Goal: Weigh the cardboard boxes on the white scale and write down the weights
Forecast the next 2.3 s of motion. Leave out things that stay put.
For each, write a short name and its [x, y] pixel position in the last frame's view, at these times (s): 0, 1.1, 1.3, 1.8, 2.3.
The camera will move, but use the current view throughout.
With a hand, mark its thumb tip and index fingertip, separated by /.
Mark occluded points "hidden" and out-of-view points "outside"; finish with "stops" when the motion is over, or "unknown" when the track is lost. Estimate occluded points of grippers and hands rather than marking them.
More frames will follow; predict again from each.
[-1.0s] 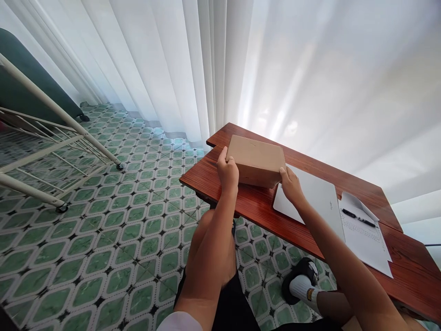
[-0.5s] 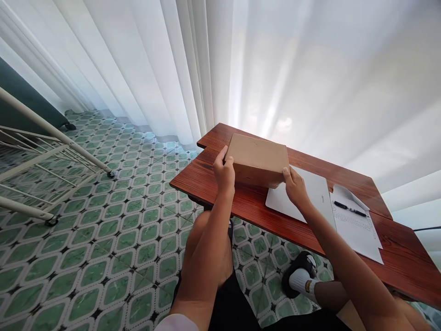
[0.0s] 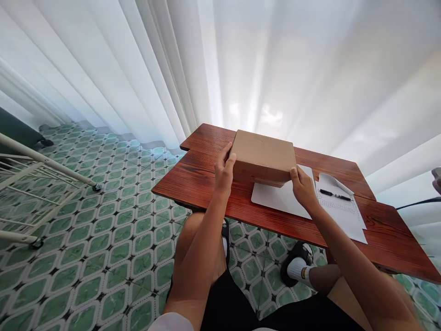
brown cardboard box: [263, 157] [302, 168] [306, 171] [309, 177] [307, 177]
left hand: [233, 154]/[233, 143] [275, 178]/[266, 155] [279, 180]/[271, 158] [284, 191]/[276, 163] [282, 193]/[272, 162]
right hand: [293, 167]/[285, 166] [325, 196]/[334, 173] [322, 198]/[338, 174] [323, 201]/[343, 178] [319, 202]/[337, 181]

